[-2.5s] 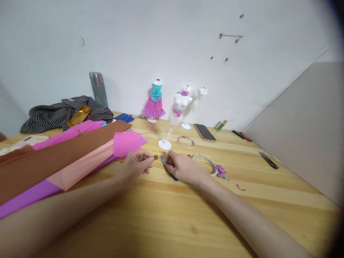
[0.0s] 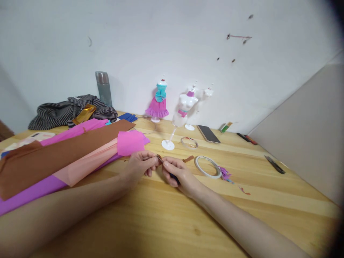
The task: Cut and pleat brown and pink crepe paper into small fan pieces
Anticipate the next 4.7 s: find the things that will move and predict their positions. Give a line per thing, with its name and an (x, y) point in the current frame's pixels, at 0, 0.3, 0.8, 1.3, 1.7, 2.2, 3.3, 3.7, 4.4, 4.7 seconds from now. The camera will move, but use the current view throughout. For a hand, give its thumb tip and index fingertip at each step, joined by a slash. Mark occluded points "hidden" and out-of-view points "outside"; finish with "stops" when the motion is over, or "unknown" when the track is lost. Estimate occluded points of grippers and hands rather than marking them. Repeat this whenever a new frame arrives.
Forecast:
blue thread snips: (173, 174) (167, 169) (165, 167) (169, 154) (182, 186) (178, 180) stops
pleated brown crepe paper strip: (159, 158) (159, 159) (158, 159) (157, 154) (157, 155) (163, 160) (163, 164) (166, 165) (173, 162) (174, 158)
left hand: (161, 158)/(158, 163) (161, 158)/(158, 166) (161, 159)/(158, 165) (159, 155)/(157, 157) (158, 155)/(157, 158) (160, 164)/(163, 163) (158, 165)/(164, 166) (160, 167)/(165, 169) (159, 172)/(166, 173) (159, 173)/(168, 173)
right hand: (162, 161)/(159, 168) (162, 161)/(161, 170) (162, 162)/(163, 172) (166, 157)/(168, 165) (169, 172)/(171, 173) (167, 162)/(168, 165) (181, 148)/(185, 154) (206, 151)/(206, 153) (225, 158)/(227, 160) (226, 156)/(230, 162)

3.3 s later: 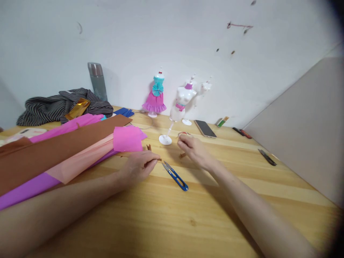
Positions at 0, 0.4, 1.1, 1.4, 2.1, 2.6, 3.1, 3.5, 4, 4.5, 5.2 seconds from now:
pleated brown crepe paper strip: (159, 160) (161, 161) (165, 161) (165, 160) (154, 153) (159, 149) (162, 140) (167, 148) stops
small pink crepe paper sheet: (128, 139) (128, 139) (128, 139) (128, 139) (128, 139) (128, 139) (128, 139) (128, 138) (154, 145) (160, 142) (158, 147)
left hand: (155, 161)/(161, 161) (157, 162)/(162, 164) (156, 167)/(163, 168) (156, 168)/(164, 168) (152, 166)/(162, 153) (150, 158)/(159, 146) (127, 135)/(126, 129) (122, 135)/(123, 122) (148, 147)/(152, 133) (150, 150)/(152, 150) (145, 143)/(149, 144)
right hand: (178, 142)/(182, 149) (203, 145)/(203, 147) (221, 152)/(223, 154) (222, 150)/(225, 155) (161, 176)/(159, 164) (166, 156)/(165, 161) (173, 149)/(169, 141) (158, 170)/(154, 171) (176, 137)/(167, 147) (173, 145)/(171, 145) (174, 145)/(171, 146)

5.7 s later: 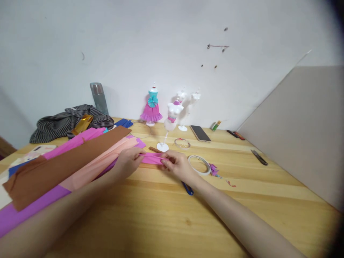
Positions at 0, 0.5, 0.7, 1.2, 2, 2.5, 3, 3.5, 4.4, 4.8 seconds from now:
small pink crepe paper sheet: (152, 158) (154, 147) (153, 149) (151, 161) (150, 162) (151, 165) (150, 165) (149, 167) stops
left hand: (143, 155)/(146, 155) (144, 153)/(149, 152) (143, 157)/(146, 159) (142, 172)/(143, 173) (144, 172)/(145, 174) (146, 174)/(144, 177) (146, 177)/(143, 182) (143, 179)/(142, 182) (144, 181)/(139, 185) (144, 180)/(140, 184)
right hand: (162, 160)/(161, 163) (167, 155)/(162, 156) (162, 162)/(158, 163) (160, 172)/(157, 170) (159, 174)/(161, 174) (158, 178)/(161, 180) (162, 179)/(162, 181) (160, 181)/(163, 184) stops

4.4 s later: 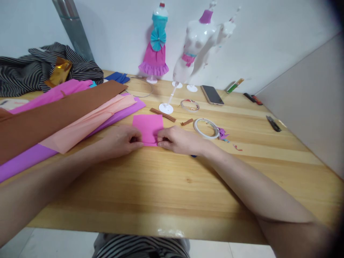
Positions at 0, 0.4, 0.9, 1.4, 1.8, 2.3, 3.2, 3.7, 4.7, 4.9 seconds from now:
left hand: (142, 143)/(135, 147) (142, 142)/(137, 146) (140, 144)/(136, 147) (140, 144)/(136, 147) (140, 146)/(134, 149) (139, 145)/(134, 148) (135, 140)/(134, 145) (138, 143)/(132, 147) (141, 148)/(131, 152) (140, 150)/(132, 153)
right hand: (161, 143)/(163, 147) (162, 143)/(163, 148) (160, 144)/(163, 147) (163, 145)/(164, 146) (163, 144)/(164, 147) (163, 145)/(164, 145) (164, 145)/(164, 143) (164, 146)/(163, 145) (167, 147)/(164, 150) (167, 148)/(164, 150)

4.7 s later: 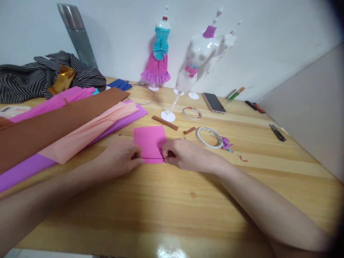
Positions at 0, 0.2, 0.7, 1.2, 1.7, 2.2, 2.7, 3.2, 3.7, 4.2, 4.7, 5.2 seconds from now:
left hand: (142, 158)/(132, 162) (142, 160)/(133, 163) (140, 160)/(139, 160) (140, 155)/(137, 161) (140, 156)/(139, 159) (140, 155)/(138, 157) (140, 156)/(137, 160) (141, 156)/(137, 161) (140, 156)/(137, 160) (140, 155)/(139, 156) stops

